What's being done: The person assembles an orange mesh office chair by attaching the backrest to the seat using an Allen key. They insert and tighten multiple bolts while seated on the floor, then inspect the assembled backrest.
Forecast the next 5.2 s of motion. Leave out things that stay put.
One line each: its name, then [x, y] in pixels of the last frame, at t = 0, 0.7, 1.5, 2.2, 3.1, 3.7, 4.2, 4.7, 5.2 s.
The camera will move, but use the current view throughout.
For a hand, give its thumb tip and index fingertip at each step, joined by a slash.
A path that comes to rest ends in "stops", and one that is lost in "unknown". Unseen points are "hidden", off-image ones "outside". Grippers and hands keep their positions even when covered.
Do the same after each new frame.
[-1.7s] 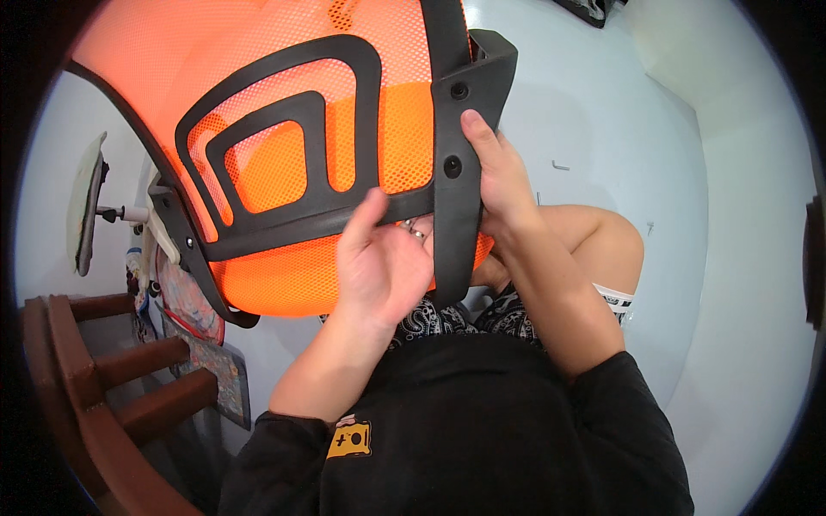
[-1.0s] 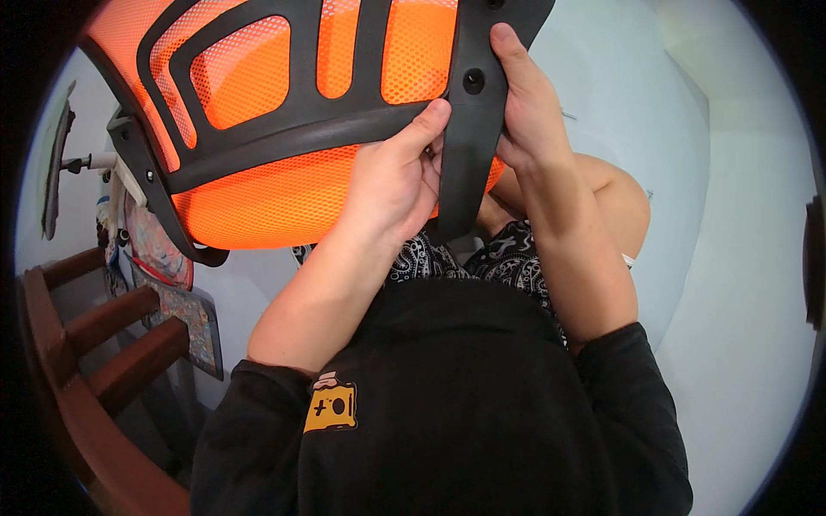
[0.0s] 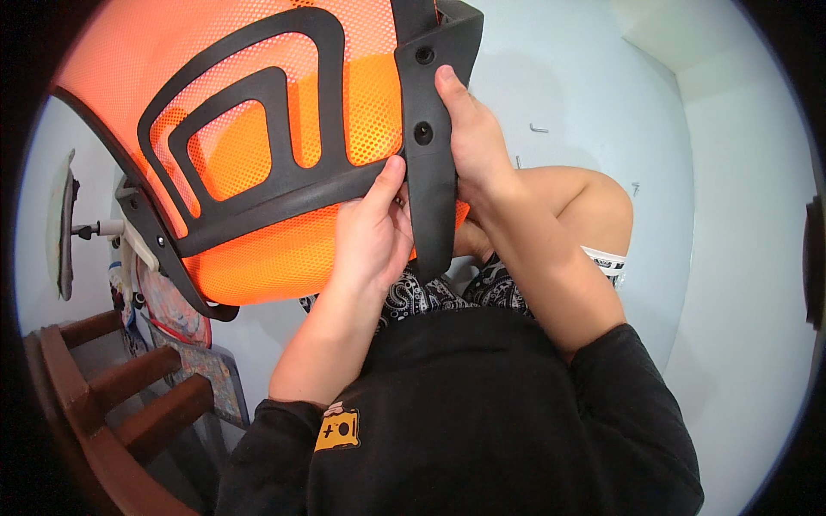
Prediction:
orange mesh office chair: [258, 84] [241, 84] [253, 93] [225, 66] [229, 61] [228, 62] [257, 102] [255, 88] [257, 84]
left hand: [390, 160]/[409, 145] [402, 173]/[407, 151] [438, 163]/[433, 125] [415, 175]/[415, 152] [411, 179]/[405, 154] [409, 179]/[406, 159] [392, 158]/[413, 144] [398, 157]/[414, 138] [405, 161]/[416, 144]
right hand: [442, 71]/[411, 85] [442, 81]/[420, 91] [465, 75]/[425, 83] [433, 91]/[415, 96] [432, 92]/[412, 99] [430, 91]/[412, 96] [428, 63]/[405, 88] [419, 73]/[399, 88] [437, 75]/[407, 95]

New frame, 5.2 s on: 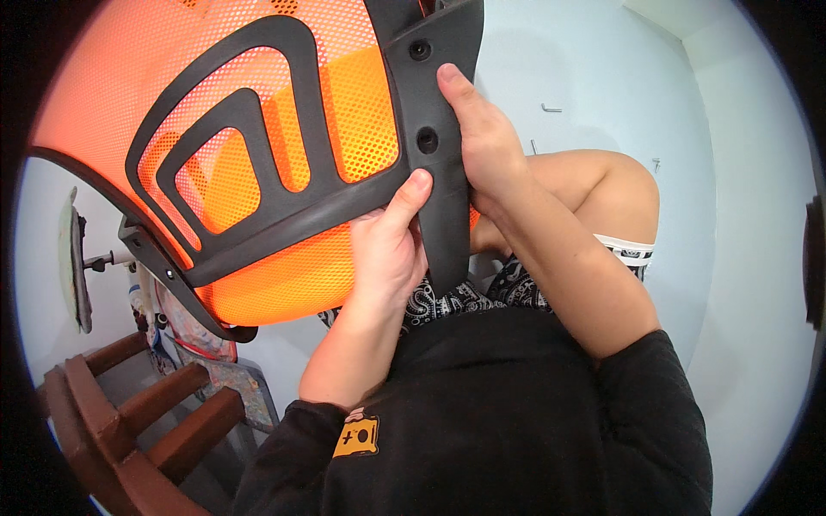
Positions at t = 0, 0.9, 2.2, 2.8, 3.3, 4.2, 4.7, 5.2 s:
orange mesh office chair: [239, 103] [239, 106] [229, 117] [249, 114] [252, 108] [256, 108] [253, 106] [246, 108]
left hand: [420, 171]/[431, 147] [380, 167]/[423, 146] [322, 117]/[374, 93] [332, 115]/[382, 99] [333, 121]/[381, 99] [334, 120]/[386, 104] [336, 119]/[386, 103] [347, 118]/[392, 105]
right hand: [447, 67]/[414, 91] [443, 69]/[409, 87] [452, 72]/[421, 101] [451, 89]/[466, 103] [458, 85]/[462, 101] [469, 80]/[465, 99] [462, 84]/[449, 111] [455, 94]/[447, 105]

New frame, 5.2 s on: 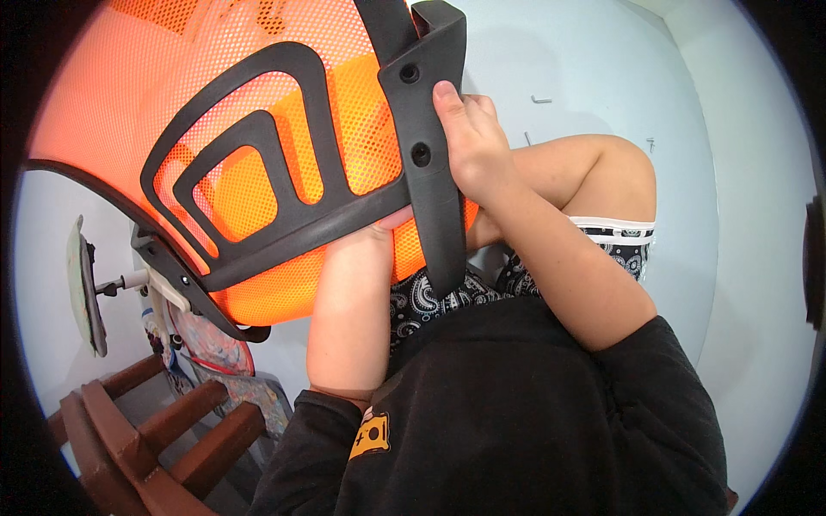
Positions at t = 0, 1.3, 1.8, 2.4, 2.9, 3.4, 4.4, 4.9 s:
right hand: [438, 92]/[434, 104] [451, 87]/[455, 61] [456, 86]/[451, 62] [460, 87]/[455, 64] [460, 87]/[465, 63] [452, 79]/[461, 58] [447, 69]/[462, 51] [446, 78]/[466, 59]

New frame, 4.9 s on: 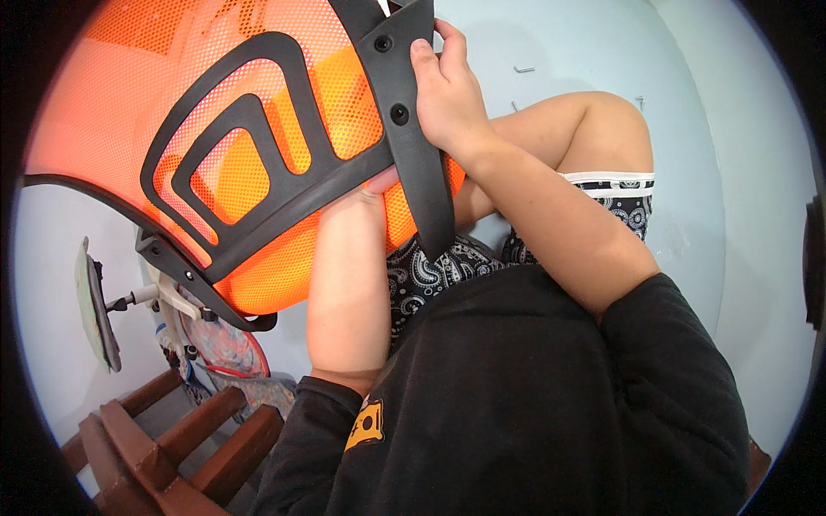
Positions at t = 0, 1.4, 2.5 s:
orange mesh office chair: [235, 103] [250, 70] [238, 107]
metal Allen key: [524, 71] hidden [495, 79]
left hand: [319, 100]/[364, 79] [362, 87]/[425, 85] [361, 82]/[427, 82]
right hand: [419, 48]/[439, 32] [527, 109]/[533, 99] [497, 85]/[498, 85]

